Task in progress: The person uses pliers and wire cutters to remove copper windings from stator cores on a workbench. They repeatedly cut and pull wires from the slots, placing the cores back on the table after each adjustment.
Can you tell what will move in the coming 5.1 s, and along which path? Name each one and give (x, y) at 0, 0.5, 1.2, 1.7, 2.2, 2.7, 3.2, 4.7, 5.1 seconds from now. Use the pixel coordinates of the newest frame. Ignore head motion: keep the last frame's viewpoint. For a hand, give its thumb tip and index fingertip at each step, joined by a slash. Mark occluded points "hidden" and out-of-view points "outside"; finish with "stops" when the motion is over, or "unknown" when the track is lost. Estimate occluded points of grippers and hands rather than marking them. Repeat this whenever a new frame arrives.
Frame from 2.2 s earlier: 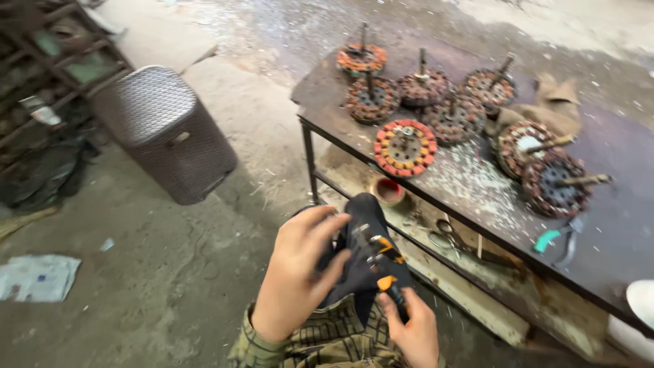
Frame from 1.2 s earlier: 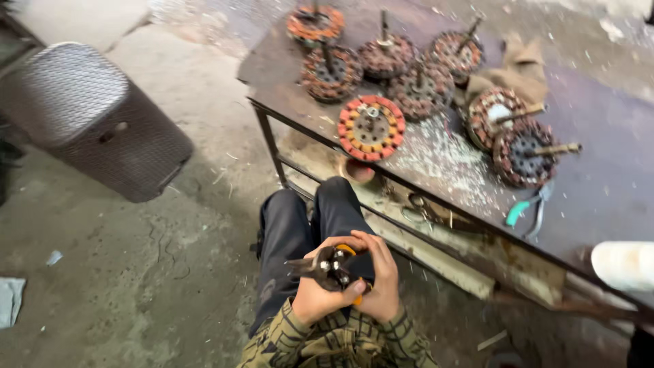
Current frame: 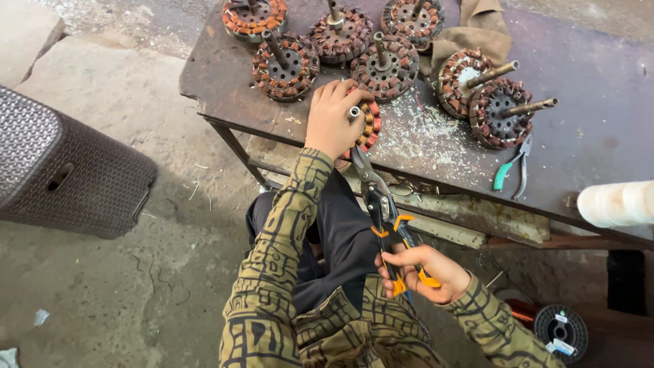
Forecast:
orange and black tin snips: (385, 217) (386, 202) (367, 189) (375, 191) (371, 197) (396, 206) (395, 190) (378, 186) (383, 194)
left hand: (360, 114)/(368, 98) (357, 108)/(365, 96) (350, 105)/(361, 92) (350, 97)/(360, 83) (349, 95)/(360, 84) (352, 100)/(366, 91) (353, 100)/(364, 91) (356, 117)/(370, 106) (348, 108)/(362, 97)
right hand: (388, 257)/(381, 265) (386, 240)/(382, 239) (366, 227)/(370, 225) (382, 233)/(375, 230) (375, 245)/(367, 233) (407, 242)/(400, 245) (405, 228)/(395, 224) (379, 220)/(383, 212) (393, 233)/(387, 219)

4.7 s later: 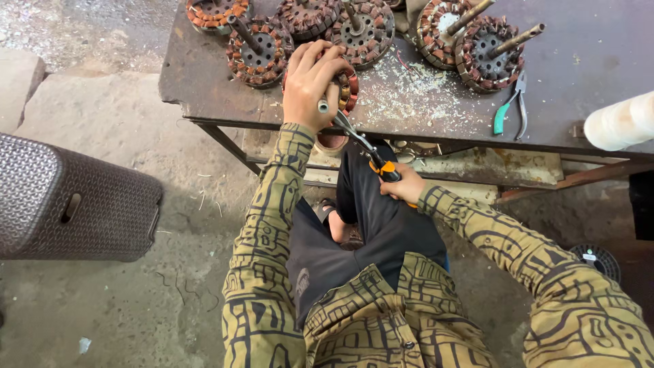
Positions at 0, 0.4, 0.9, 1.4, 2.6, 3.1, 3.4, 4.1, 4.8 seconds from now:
orange and black tin snips: (372, 155) (379, 162) (386, 161) (386, 168) (377, 162) (387, 168) (394, 166) (389, 170) (382, 166)
stator core with red and yellow coils: (324, 92) (318, 90) (327, 87) (330, 87) (338, 84) (335, 88) (337, 87) (335, 79) (337, 80)
left hand: (329, 80)/(340, 65) (320, 73)/(331, 57) (348, 93)/(356, 81) (345, 94)/(354, 85) (350, 93)/(356, 88) (346, 88)/(358, 82) (356, 103)/(368, 90) (355, 111)/(368, 96) (357, 113)/(367, 98)
right hand: (379, 189)/(382, 181) (395, 200)/(387, 187) (400, 202)/(391, 192) (398, 199)/(387, 189) (385, 193)/(382, 181) (397, 204)/(390, 180) (399, 203)/(394, 191) (395, 208)/(383, 190) (392, 192)/(393, 181)

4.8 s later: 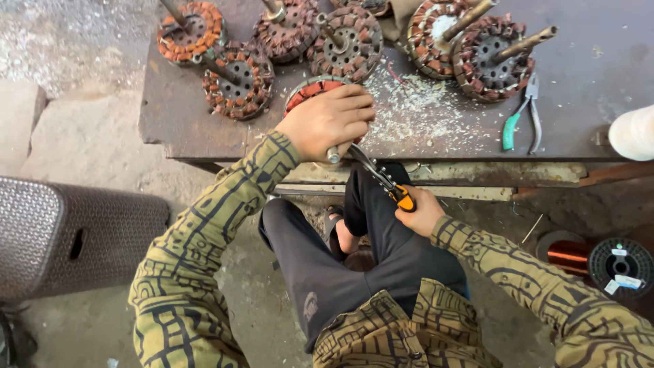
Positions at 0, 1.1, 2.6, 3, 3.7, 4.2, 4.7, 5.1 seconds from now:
orange and black tin snips: (386, 183) (383, 186) (391, 184) (401, 184) (404, 190) (378, 170) (369, 179) (374, 179)
stator core with red and yellow coils: (325, 110) (329, 123) (335, 139) (341, 133) (322, 131) (320, 112) (324, 124) (313, 135)
left hand: (351, 144)/(361, 127) (354, 156)/(366, 141) (344, 129)/(359, 103) (355, 123)/(374, 105) (335, 125)/(350, 111) (336, 114)/(349, 104) (343, 122)/(355, 112) (327, 134)/(340, 119)
right hand: (399, 210)/(399, 197) (394, 214)/(389, 198) (402, 216)/(400, 208) (407, 218)/(401, 206) (420, 230)/(411, 229) (398, 218)/(392, 204) (386, 209)/(387, 191) (388, 206)/(391, 196)

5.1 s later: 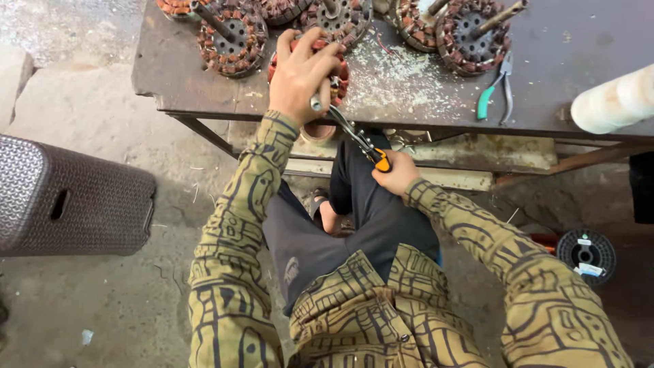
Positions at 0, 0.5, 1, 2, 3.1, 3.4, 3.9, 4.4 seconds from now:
stator core with red and yellow coils: (309, 76) (311, 74) (314, 79) (296, 99) (294, 95) (300, 94) (294, 105) (293, 91)
left hand: (322, 77)/(334, 61) (327, 81)/(338, 70) (330, 82)/(335, 73) (304, 91)/(314, 72) (295, 75)/(308, 66) (312, 79)/(322, 64) (310, 85)/(304, 43) (293, 78)/(304, 15)
right hand: (377, 171)/(381, 164) (381, 183)/(385, 177) (372, 177)/(381, 168) (378, 172)/(391, 163) (373, 171)/(375, 151) (369, 174)/(370, 157) (366, 170)/(370, 152) (370, 170)/(373, 151)

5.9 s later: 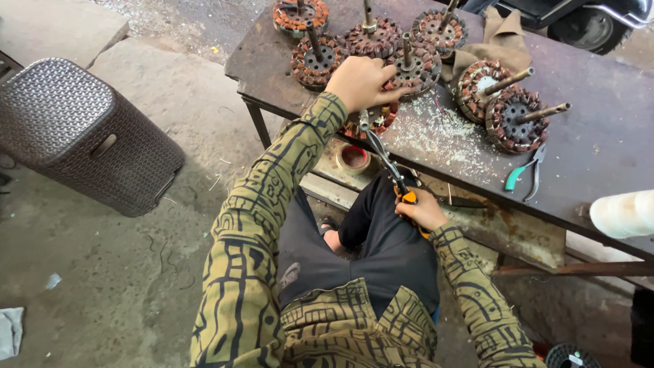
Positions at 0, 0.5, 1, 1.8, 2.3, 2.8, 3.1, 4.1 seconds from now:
orange and black tin snips: (395, 176) (402, 177) (409, 180) (398, 165) (391, 169) (392, 168) (390, 176) (381, 171)
left hand: (406, 95)/(381, 83) (411, 97)/(388, 87) (413, 89)/(388, 83) (398, 81)/(385, 83) (396, 84)/(382, 83) (401, 81)/(382, 83) (406, 85)/(394, 84) (406, 85)/(394, 83)
right hand: (400, 212)/(399, 208) (403, 207)/(402, 205) (403, 206)/(405, 205) (405, 187)/(415, 182) (392, 196)/(400, 184) (400, 185)/(409, 182) (391, 197)/(404, 190) (384, 187)/(393, 177)

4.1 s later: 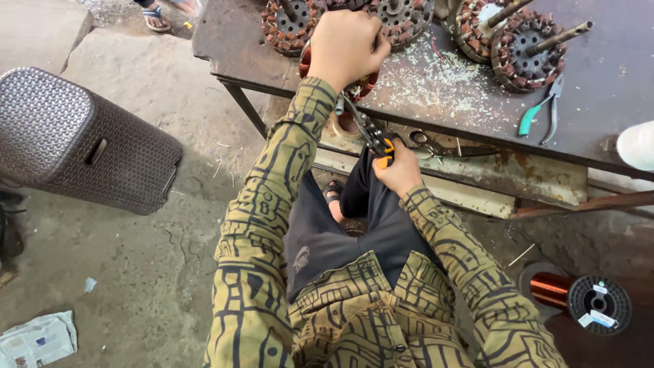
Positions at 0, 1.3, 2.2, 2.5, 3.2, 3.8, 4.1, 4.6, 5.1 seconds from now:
orange and black tin snips: (374, 138) (379, 147) (398, 151) (396, 145) (394, 142) (390, 145) (383, 143) stops
stator core with red and yellow coils: (339, 72) (342, 71) (355, 73) (346, 71) (353, 70) (346, 70) (346, 73) (342, 67) (341, 68)
left hand: (384, 37)/(370, 36) (387, 37)/(371, 38) (405, 60)/(385, 55) (394, 40)/(375, 41) (406, 55)/(389, 57) (402, 69)/(385, 61) (396, 56)/(387, 50) (392, 52)/(376, 50) (391, 51)/(375, 49)
right hand: (379, 155)/(387, 142) (374, 177)/(385, 152) (394, 179)/(397, 156) (399, 177)/(399, 153) (399, 175)/(407, 150) (390, 165)/(397, 149) (387, 161)/(398, 152) (385, 174)/(391, 148) (383, 165)/(391, 149)

